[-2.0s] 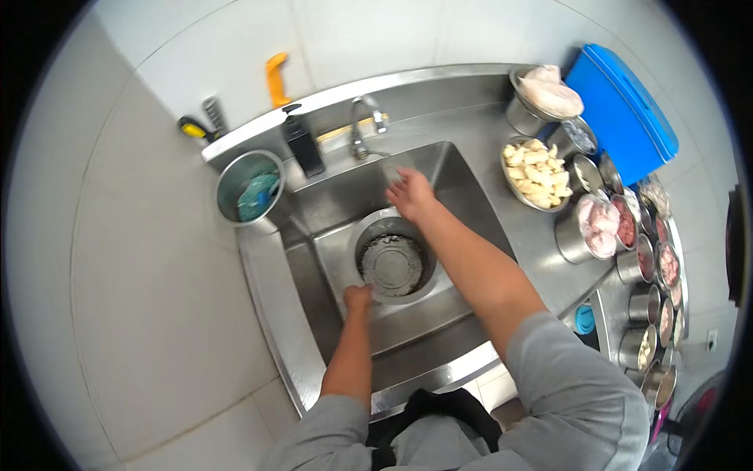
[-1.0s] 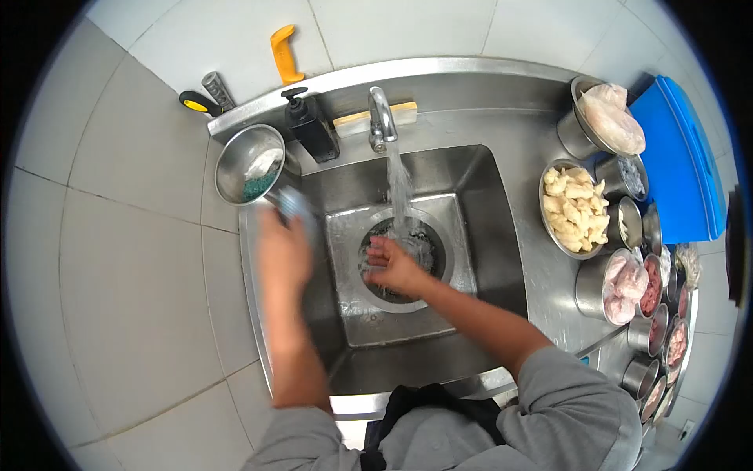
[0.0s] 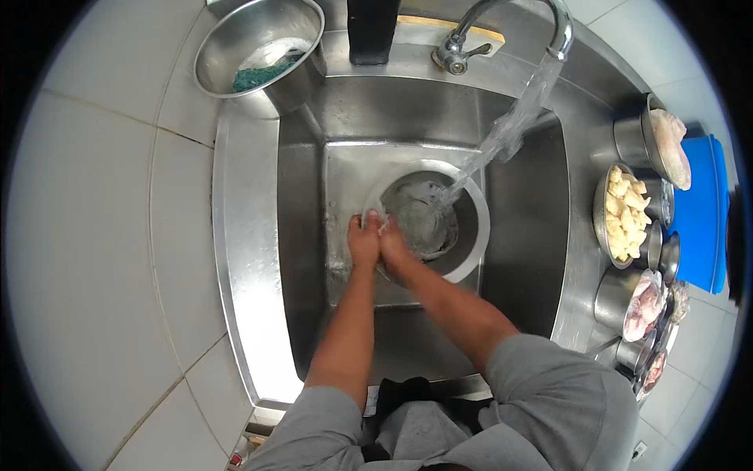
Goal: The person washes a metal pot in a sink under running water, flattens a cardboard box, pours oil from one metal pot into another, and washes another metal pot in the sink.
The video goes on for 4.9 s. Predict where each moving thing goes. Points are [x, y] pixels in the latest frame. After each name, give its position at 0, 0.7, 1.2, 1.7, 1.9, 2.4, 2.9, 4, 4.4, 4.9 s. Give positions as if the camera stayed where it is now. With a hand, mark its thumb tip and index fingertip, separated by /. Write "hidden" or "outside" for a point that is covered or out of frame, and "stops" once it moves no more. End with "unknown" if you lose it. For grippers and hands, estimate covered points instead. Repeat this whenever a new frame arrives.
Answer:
wide-rimmed metal pot with scorched bottom: [428, 221] [415, 225] [408, 248] [421, 230] [434, 226] [427, 212] [438, 237] [410, 235] [415, 224] [423, 215]
left hand: [372, 221]/[365, 214] [365, 218]/[360, 206] [368, 208]/[360, 197] [372, 217]/[370, 202] [376, 213]/[373, 194] [381, 237]/[370, 238] [384, 234]/[373, 217] [358, 210]/[363, 185] [357, 226]/[354, 204] [366, 229]/[361, 224]
right hand: [380, 252]/[386, 239] [463, 212]/[475, 207] [426, 199]/[439, 188] [421, 237]/[419, 216] [408, 256]/[409, 247] [386, 234]/[389, 230] [405, 261]/[406, 246] [419, 212]/[403, 199] [387, 215]/[388, 211] [378, 192]/[382, 193]

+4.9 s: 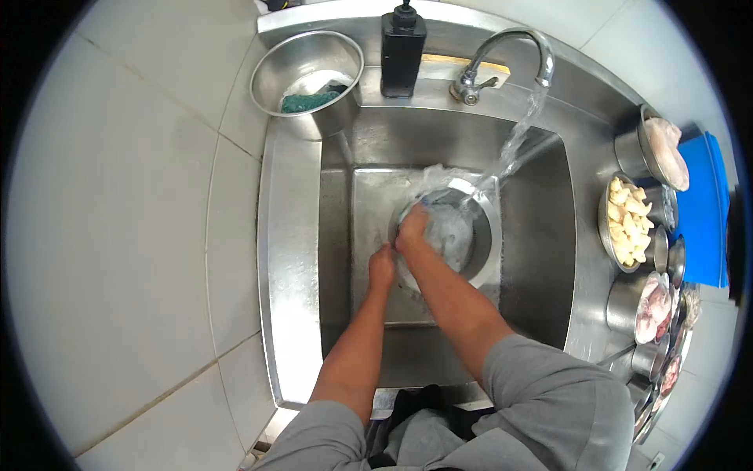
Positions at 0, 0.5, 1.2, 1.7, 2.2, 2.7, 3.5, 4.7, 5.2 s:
wide-rimmed metal pot with scorched bottom: [445, 234] [444, 241] [456, 248] [451, 247] [447, 256] [447, 247] [447, 239] [429, 216] [447, 221]
blue-green scouring sponge: hidden hidden hidden hidden hidden hidden [332, 64] [322, 78] [322, 78]
left hand: [393, 246]/[388, 242] [397, 222]/[397, 202] [407, 240]/[405, 225] [410, 249]/[398, 237] [402, 230]/[405, 208] [399, 236]/[396, 219] [444, 294]/[445, 283] [479, 245]/[481, 228] [481, 170]/[474, 172]
right hand: [404, 212]/[408, 215] [450, 227]/[441, 217] [445, 252]/[449, 251] [413, 227]/[417, 230] [468, 235]/[454, 224] [423, 238]/[423, 237] [455, 133]/[449, 132] [471, 186]/[465, 174] [478, 172]/[476, 167]

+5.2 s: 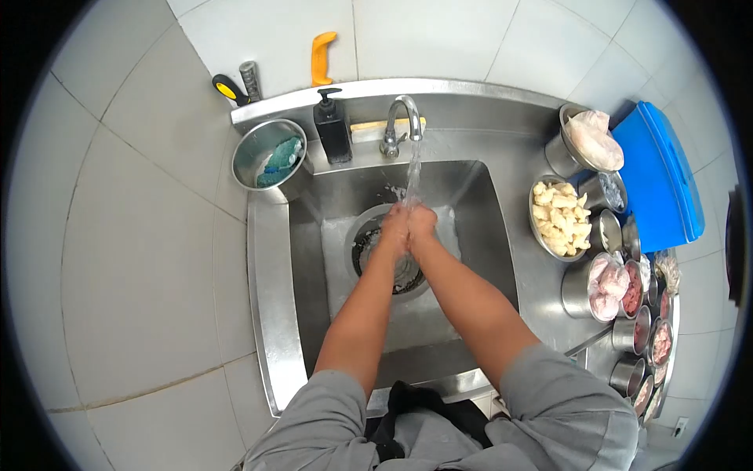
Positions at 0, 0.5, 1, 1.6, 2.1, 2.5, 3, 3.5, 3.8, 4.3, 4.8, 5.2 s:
wide-rimmed metal pot with scorched bottom: [389, 252] [396, 264] [404, 236] [430, 246] [390, 248] [392, 260] [393, 287] [404, 294] [390, 296] [404, 326] outside outside
left hand: [408, 207]/[407, 210] [381, 256]/[375, 253] [367, 262]/[363, 270] [402, 283]/[404, 284] [352, 250]/[349, 251] [375, 229]/[371, 229] [382, 184]/[371, 177] [353, 176]/[360, 152] [318, 328]/[290, 296] outside outside outside
right hand: [414, 209]/[412, 205] [398, 229]/[392, 214] [444, 222]/[449, 226] [410, 299]/[413, 293] [392, 209]/[384, 205] [356, 268]/[356, 267] [432, 294]/[432, 301] [465, 316]/[448, 316] [451, 315]/[433, 312] [471, 329]/[452, 327] outside outside

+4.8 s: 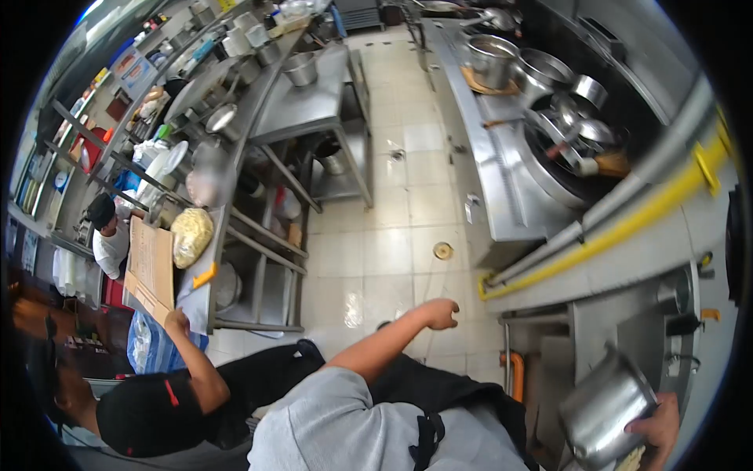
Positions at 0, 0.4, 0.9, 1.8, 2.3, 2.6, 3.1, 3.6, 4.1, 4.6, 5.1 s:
wide-rimmed metal pot with scorched bottom: [608, 407] [441, 306] [330, 200] [368, 125] [405, 81] [392, 60] [363, 35] [341, 45] [333, 37] [333, 37] [341, 48]
steel pot of red liquid: hidden [267, 53] [267, 53] [267, 53] [267, 53] [267, 53] [267, 53] [267, 53] [267, 53] [268, 51] [307, 39]
left hand: [454, 326]/[455, 312] [333, 265]/[330, 261] [315, 227]/[314, 236] [343, 145]/[344, 149] [352, 78]/[352, 84] [329, 66]/[335, 72] [317, 59]/[321, 65] [306, 37]/[303, 39] [268, 47]/[272, 53] [272, 48]/[272, 49] [314, 37]/[314, 37]
right hand: [626, 429]/[644, 406] [482, 320]/[491, 304] [347, 222]/[347, 223] [410, 134]/[417, 137] [429, 96]/[430, 97] [409, 70]/[411, 71] [374, 39]/[376, 40] [354, 44]/[355, 46] [322, 36]/[325, 38] [325, 33]/[327, 35] [339, 34]/[336, 35]

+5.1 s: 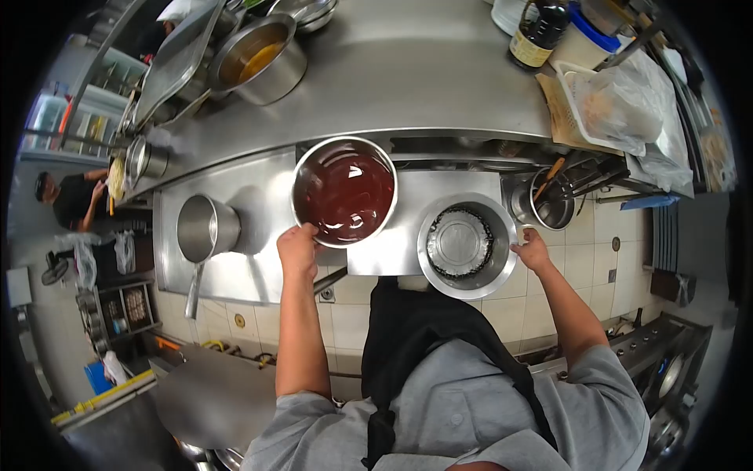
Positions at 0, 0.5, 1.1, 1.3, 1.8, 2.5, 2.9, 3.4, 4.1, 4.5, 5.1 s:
wide-rimmed metal pot with scorched bottom: [467, 245] [478, 226] [442, 263] [433, 263] [417, 256] [417, 256] [417, 256] [417, 256] [417, 256] [417, 256] hidden
steel pot of red liquid: [345, 192] [374, 251] [370, 231] [368, 210] [364, 191] [368, 193] [368, 193] [368, 193] [368, 193] hidden hidden
wide-rimmed metal pot of yellow oil: [258, 60] [258, 60] [258, 60] [258, 60] [258, 60] [266, 64] [334, 75] [336, 166] [225, 256] stops
left hand: [312, 227]/[313, 228] [352, 276]/[354, 273] [352, 254]/[353, 255] [352, 233]/[352, 236] [350, 214]/[349, 223] [248, 104]/[243, 106] [279, 110]/[280, 104] [305, 236]/[294, 219] [214, 300]/[210, 288] [196, 327]/[201, 312] [144, 341]/[147, 338]
right hand: [513, 245]/[524, 231] [511, 238]/[514, 230] [477, 252]/[481, 244] [471, 246]/[475, 239] [393, 180]/[405, 165] [294, 51]/[301, 53] [377, 64]/[385, 60] [393, 131]/[390, 121] [242, 244]/[245, 235] [220, 203]/[232, 199] [107, 239]/[109, 231]

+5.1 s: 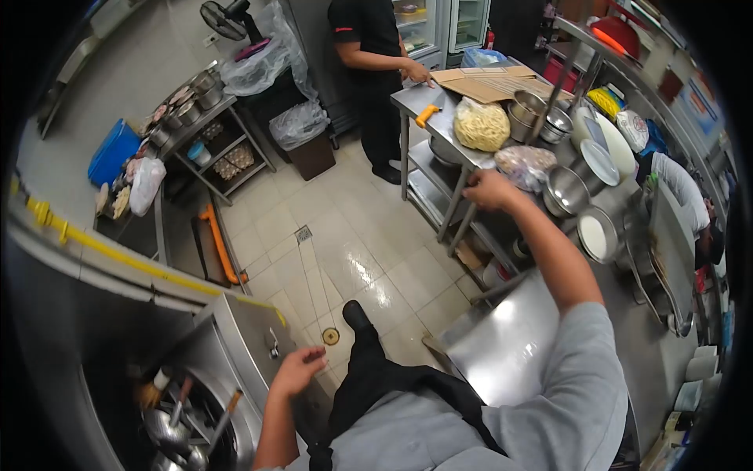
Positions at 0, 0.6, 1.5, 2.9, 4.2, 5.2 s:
orange-handled knife: [432, 111] [416, 102] [78, 174] hidden hidden hidden
flattened cardboard box: [500, 85] [500, 85] [500, 85] [500, 85] [436, 25] [379, 166]
left hand: [326, 361]/[324, 350] [231, 204]/[233, 200] [84, 183]/[82, 185] [158, 155]/[156, 149] [323, 84]/[332, 92] [320, 110]/[330, 117]
right hand: [468, 190]/[474, 185] [402, 114]/[420, 108] [138, 147]/[132, 139] [382, 103]/[388, 107] outside [289, 124]/[292, 127]

